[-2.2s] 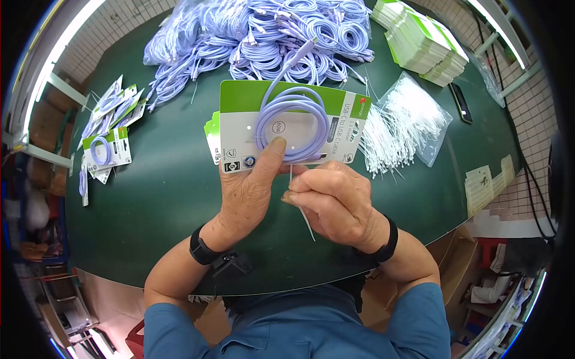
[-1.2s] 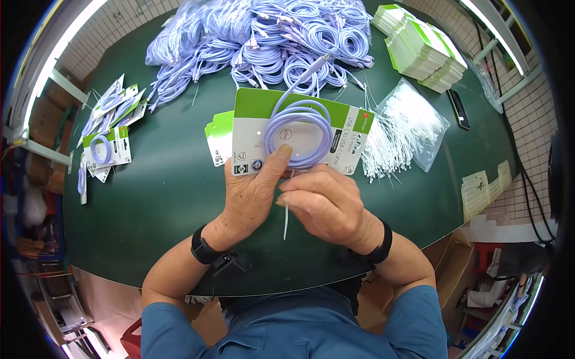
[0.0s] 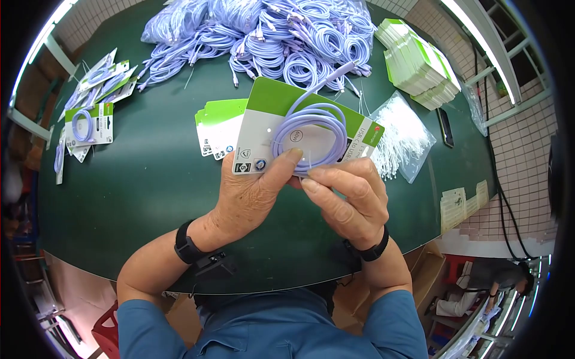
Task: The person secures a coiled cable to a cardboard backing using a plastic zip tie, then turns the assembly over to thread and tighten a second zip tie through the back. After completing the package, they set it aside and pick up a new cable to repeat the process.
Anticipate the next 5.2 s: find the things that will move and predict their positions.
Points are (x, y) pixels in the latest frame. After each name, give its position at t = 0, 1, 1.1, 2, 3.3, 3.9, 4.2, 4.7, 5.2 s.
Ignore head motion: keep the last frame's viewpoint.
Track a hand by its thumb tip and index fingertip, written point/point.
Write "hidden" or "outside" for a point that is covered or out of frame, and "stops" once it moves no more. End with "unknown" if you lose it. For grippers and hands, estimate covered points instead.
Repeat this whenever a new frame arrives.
green and white cardboard backing card: (305, 133) (302, 131) (303, 133) (310, 138) (327, 172) (309, 171) (308, 148) (299, 166) (295, 177)
coiled lavender USB cable: (310, 139) (308, 138) (310, 140) (309, 136) (321, 173) (291, 176) (293, 146) (289, 166) (287, 181)
white plastic zip tie: (302, 179) (304, 185) (305, 184) (301, 179) (308, 193) (324, 162) hidden hidden hidden
left hand: (295, 154)/(296, 137) (296, 153)/(297, 137) (297, 154)/(298, 139) (294, 155)/(299, 142) (308, 183)/(312, 156) (290, 172)/(291, 147) (294, 159)/(292, 141) (262, 158)/(259, 106) (266, 177)/(292, 142)
right hand: (313, 190)/(306, 185) (308, 180)/(311, 176) (311, 175)/(313, 171) (310, 171)/(312, 164) (317, 151)/(321, 148) (330, 149)/(331, 153) (374, 127)/(366, 120) (330, 155)/(326, 143) (306, 171)/(313, 156)

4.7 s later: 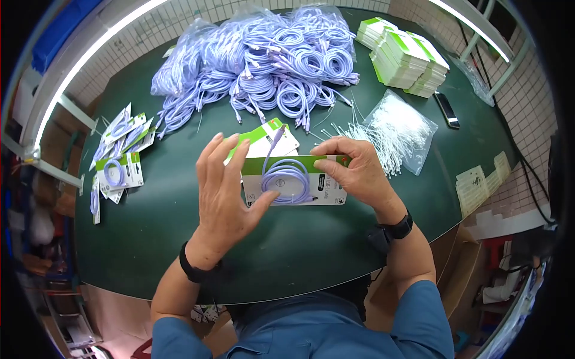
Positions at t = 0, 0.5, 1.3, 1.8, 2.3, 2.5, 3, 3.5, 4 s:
green and white cardboard backing card: (295, 180) (293, 190) (285, 186) (288, 185) (286, 179) (285, 177) (284, 177) (292, 178) (300, 195)
coiled lavender USB cable: (286, 181) (287, 195) (282, 190) (288, 187) (286, 184) (287, 182) (284, 182) (287, 182) (298, 200)
white plastic zip tie: hidden hidden (280, 170) (283, 169) (283, 167) (281, 165) (282, 165) (283, 165) (291, 180)
left hand: (260, 179)/(243, 140) (272, 194)/(285, 161) (273, 191)/(273, 180) (276, 192)/(278, 182) (273, 188)/(276, 178) (273, 188)/(274, 179) (272, 187)/(272, 180) (271, 186)/(270, 182) (281, 204)/(281, 198)
right hand: (319, 166)/(314, 156) (300, 183)/(302, 169) (296, 184)/(299, 178) (298, 184)/(304, 179) (298, 182)/(304, 176) (298, 182)/(302, 175) (298, 181)/(299, 174) (326, 149)/(328, 140) (338, 152)/(342, 144)

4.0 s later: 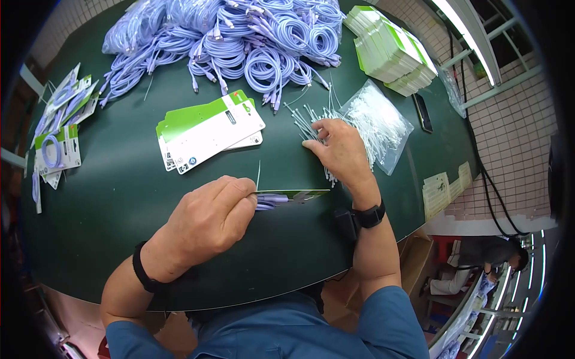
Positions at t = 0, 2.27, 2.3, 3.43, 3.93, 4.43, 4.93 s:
green and white cardboard backing card: (270, 196) (276, 206) stops
coiled lavender USB cable: (267, 202) (274, 213) stops
white plastic zip tie: (259, 175) (272, 184) (272, 184) (270, 184) hidden hidden hidden
white plastic zip tie: hidden (316, 136) (315, 138) (281, 160) (274, 158) (269, 164) (269, 185)
left hand: (244, 204)/(246, 198) (251, 211)/(255, 211) (252, 211)/(255, 211) (252, 209)/(258, 206) unknown
right hand: (311, 140)/(316, 131) (322, 125)/(323, 126) (320, 125)/(320, 127) (282, 148)/(281, 151) (270, 157)/(270, 159) (264, 167)/(266, 167) (267, 173)/(262, 175)

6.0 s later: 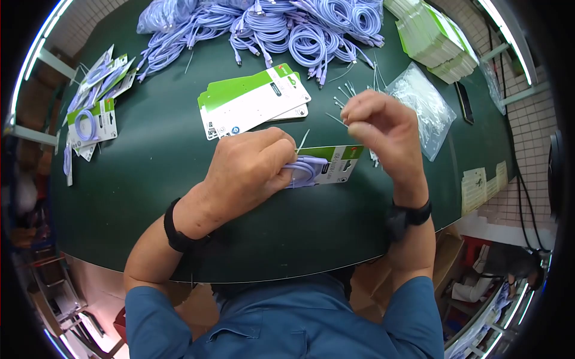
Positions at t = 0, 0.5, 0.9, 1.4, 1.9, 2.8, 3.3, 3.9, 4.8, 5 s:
green and white cardboard backing card: (304, 167) (298, 170) (299, 173) (303, 183) (302, 183) (304, 190) (305, 190) (305, 192) (298, 188) (300, 185)
coiled lavender USB cable: (299, 171) (294, 172) (295, 175) (298, 181) (297, 183) (298, 188) (299, 188) (300, 189) (294, 185) (293, 182)
white plastic zip tie: (303, 142) (298, 138) (301, 136) (306, 142) (308, 140) (303, 148) (300, 146) (302, 145) (301, 178) (302, 189)
left hand: (285, 164)/(282, 161) (282, 160)/(284, 153) (287, 163)/(287, 155) (290, 167)/(292, 158) (288, 169)/(293, 160) (291, 175)/(294, 163) (291, 176)/(294, 164) (292, 178)/(295, 166) (287, 170)/(292, 159) (285, 169)/(295, 158)
right hand: (341, 128)/(345, 113) (304, 164)/(306, 157) (308, 154)/(310, 146) (307, 151)/(309, 145) (310, 143)/(313, 143) (305, 138)/(308, 135) (301, 141)/(306, 138) (299, 144)/(306, 142) (304, 178)/(289, 172) (305, 186)/(290, 181)

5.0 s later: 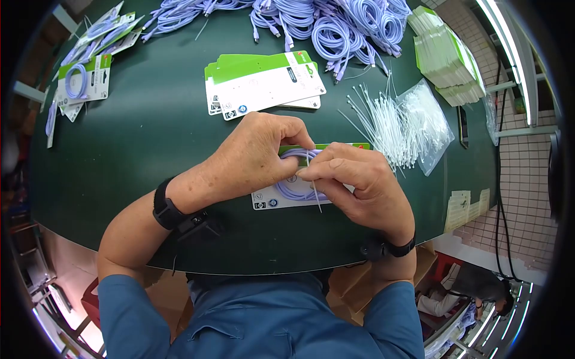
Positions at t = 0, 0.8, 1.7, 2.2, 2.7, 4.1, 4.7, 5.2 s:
green and white cardboard backing card: (307, 180) (307, 168) (302, 167) (300, 176) (315, 163) (328, 197) (332, 182) (327, 141)
coiled lavender USB cable: (300, 175) (298, 167) (295, 166) (294, 173) (298, 165) (313, 196) (321, 194) (306, 150)
white plastic zip tie: (314, 184) (319, 159) (312, 156) (306, 155) (298, 145) (324, 155) (322, 153) (312, 115)
left hand: (295, 160)/(306, 150) (287, 150)/(303, 137) (285, 148)/(300, 136) (286, 155)/(300, 143) (280, 147)/(297, 137) (298, 192)/(326, 179) (305, 196)/(322, 186) (302, 147)/(315, 119)
right hand: (316, 182)/(304, 174) (318, 174)/(323, 180) (318, 177)/(316, 174) (309, 171)/(305, 171) (401, 132)/(409, 126) (334, 147)/(334, 145) (337, 146)/(335, 145) (353, 118)/(345, 114)

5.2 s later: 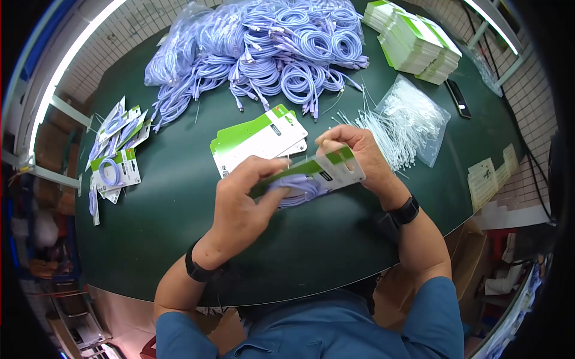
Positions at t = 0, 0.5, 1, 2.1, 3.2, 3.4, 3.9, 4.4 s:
green and white cardboard backing card: (307, 178) (295, 156) (292, 158) (291, 170) (292, 164) (291, 166) (297, 162) (299, 161)
coiled lavender USB cable: (293, 190) (286, 171) (284, 176) (288, 187) (288, 183) (288, 184) (291, 179) (293, 181)
left hand: (286, 190)/(285, 167) (274, 171)/(266, 135) (268, 162)/(269, 153) (296, 183)/(297, 160) (286, 172)/(286, 156) (288, 172)/(288, 157) (283, 168)/(278, 154) (284, 167)/(276, 158)
right hand: (327, 150)/(319, 149) (298, 174)/(292, 155) (292, 184)/(289, 160) (292, 191)/(285, 153) (292, 177)/(289, 153) (291, 178)/(287, 154) (294, 171)/(291, 151) (298, 170)/(295, 150)

